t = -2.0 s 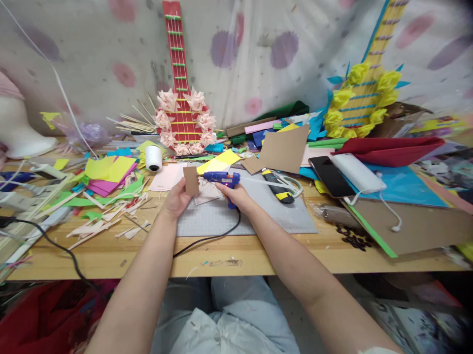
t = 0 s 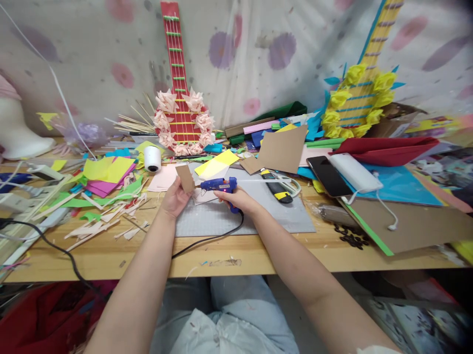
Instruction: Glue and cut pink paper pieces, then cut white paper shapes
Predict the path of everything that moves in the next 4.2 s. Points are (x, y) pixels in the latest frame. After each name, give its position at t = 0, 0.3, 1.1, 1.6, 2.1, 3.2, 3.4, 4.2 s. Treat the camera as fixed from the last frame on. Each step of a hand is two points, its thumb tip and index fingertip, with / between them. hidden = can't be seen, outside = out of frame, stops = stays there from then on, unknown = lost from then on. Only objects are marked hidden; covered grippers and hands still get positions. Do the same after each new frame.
blue hot glue gun: (222, 185) (221, 184) (249, 169) (251, 177) stops
small brown cardboard piece: (186, 179) (190, 181) (185, 178) (184, 178) (181, 179) (192, 184) (184, 182) (197, 185)
pale pink paper piece: (206, 196) (206, 196) (206, 196) (206, 196) (206, 196) (205, 183) (211, 181) (209, 177)
left hand: (180, 174)/(188, 172) (187, 177)/(193, 174) (180, 173)/(186, 170) (175, 172)/(184, 170) (173, 176)/(181, 172) (186, 178)/(196, 178) (177, 176)/(193, 177) (189, 180)/(202, 177)
right hand: (214, 192)/(218, 195) (213, 190)/(216, 193) (238, 171)/(239, 180) (242, 183)/(250, 180) (220, 188)/(218, 182) (210, 188)/(213, 188) (219, 183)/(222, 184) (220, 180)/(223, 181)

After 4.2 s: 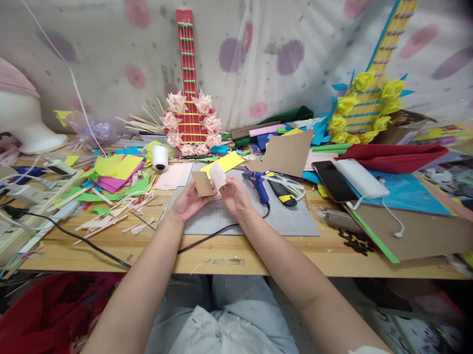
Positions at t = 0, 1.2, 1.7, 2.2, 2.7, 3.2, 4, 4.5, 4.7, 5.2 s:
pale pink paper piece: (217, 176) (215, 180) (205, 187) (209, 184) (212, 184) (205, 182) (205, 179) (203, 185) (207, 189) (210, 189)
left hand: (196, 179)/(208, 176) (203, 183)/(211, 178) (196, 177)/(210, 177) (193, 176)/(209, 172) (197, 180)/(211, 175) (193, 177)/(201, 176) (192, 177)/(198, 176) (190, 177)/(201, 174) (195, 180)/(206, 175) (195, 181)/(208, 177)
right hand: (226, 180)/(229, 181) (219, 183)/(222, 184) (211, 192)/(210, 187) (218, 182)/(226, 176) (219, 185)/(228, 178) (205, 195)/(207, 188) (206, 194)/(201, 195) (212, 188)/(213, 179) (219, 180)/(224, 176) (219, 182)/(227, 175)

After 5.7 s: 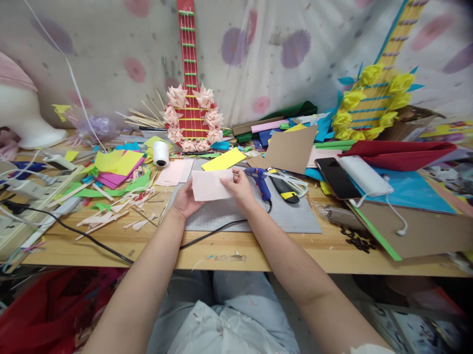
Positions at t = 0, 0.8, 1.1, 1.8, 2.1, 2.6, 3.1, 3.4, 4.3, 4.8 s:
pale pink paper piece: (211, 185) (207, 181) (207, 181) (207, 178) (206, 181) (213, 173) (216, 175) (213, 178) (211, 173) (212, 173)
left hand: (196, 177)/(207, 174) (192, 176)/(202, 172) (191, 177)/(201, 170) (203, 180)/(204, 175) (201, 178)/(204, 174) (206, 177)/(206, 172) (205, 179)/(201, 181) (200, 177)/(197, 183) (207, 181)/(202, 179) (213, 186)/(203, 176)
right hand: (221, 179)/(229, 172) (201, 199)/(195, 180) (203, 197)/(195, 181) (211, 201)/(203, 177) (214, 188)/(210, 170) (209, 184)/(222, 172) (218, 181)/(229, 174) (219, 181)/(228, 176) (212, 191)/(221, 180) (217, 187)/(225, 177)

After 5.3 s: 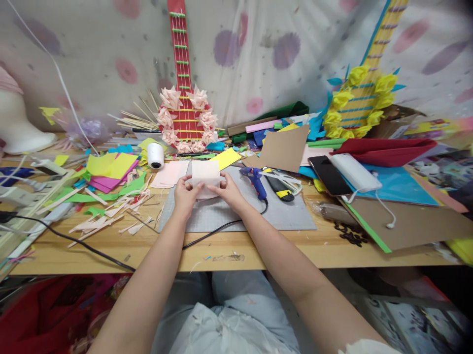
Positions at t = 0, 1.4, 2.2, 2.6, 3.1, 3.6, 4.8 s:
blue hot glue gun: (254, 176) (254, 176) (260, 166) (234, 180) (229, 184) (233, 185) (230, 177)
pale pink paper piece: (206, 175) (189, 180) (190, 183) (190, 183) (188, 181) (191, 182) hidden
left hand: (204, 183)/(193, 176) (194, 179)/(200, 171) (198, 188)/(201, 172) (198, 191)/(204, 172) stops
right hand: (208, 187)/(216, 175) (209, 193)/(199, 183) (252, 174)/(253, 175) (228, 189)/(233, 195) (224, 193)/(230, 198) (227, 193)/(233, 198) (223, 186)/(226, 188)

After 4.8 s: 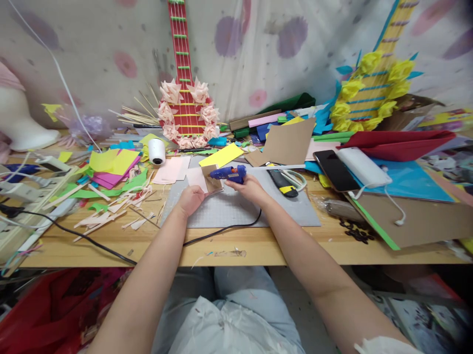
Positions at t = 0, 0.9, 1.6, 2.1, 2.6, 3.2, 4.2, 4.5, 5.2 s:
blue hot glue gun: (232, 173) (239, 167) (242, 169) (243, 176) (242, 177) (233, 181) (243, 169) (243, 174) (234, 171)
right hand: (225, 182)/(228, 184) (230, 174)/(233, 171) (234, 177)/(238, 177) (236, 183)/(241, 186) (235, 186)/(239, 186) (229, 190)/(230, 188) (236, 177)/(240, 179) (235, 182)/(240, 185) (228, 180)/(230, 180)

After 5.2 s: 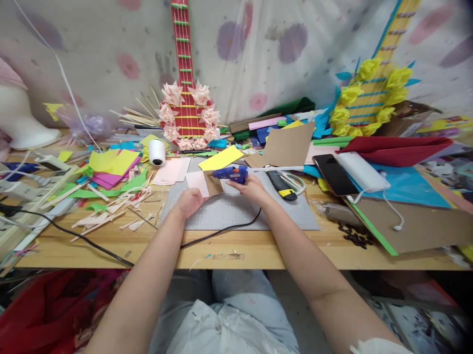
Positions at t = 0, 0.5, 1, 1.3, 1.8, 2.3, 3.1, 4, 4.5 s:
blue hot glue gun: (234, 173) (239, 173) (236, 177) (259, 164) (254, 172) stops
small brown cardboard piece: (213, 183) (213, 182) (211, 182) (210, 181) (204, 176) (207, 178) (212, 180) (213, 179) (208, 179)
left hand: (203, 195)/(212, 176) (201, 195)/(209, 176) (203, 195)/(210, 178) (199, 192)/(206, 176) (192, 188)/(196, 169) (194, 190)/(201, 170) (198, 189)/(205, 170) (195, 176)/(197, 168) (196, 177)/(198, 171)
right hand: (228, 182)/(230, 182) (232, 180)/(234, 183) (229, 186)/(233, 185) (250, 169)/(249, 177) (246, 176)/(255, 174) (236, 182)/(241, 188) (221, 178)/(226, 173) (223, 179)/(228, 176) (218, 179)/(221, 177)

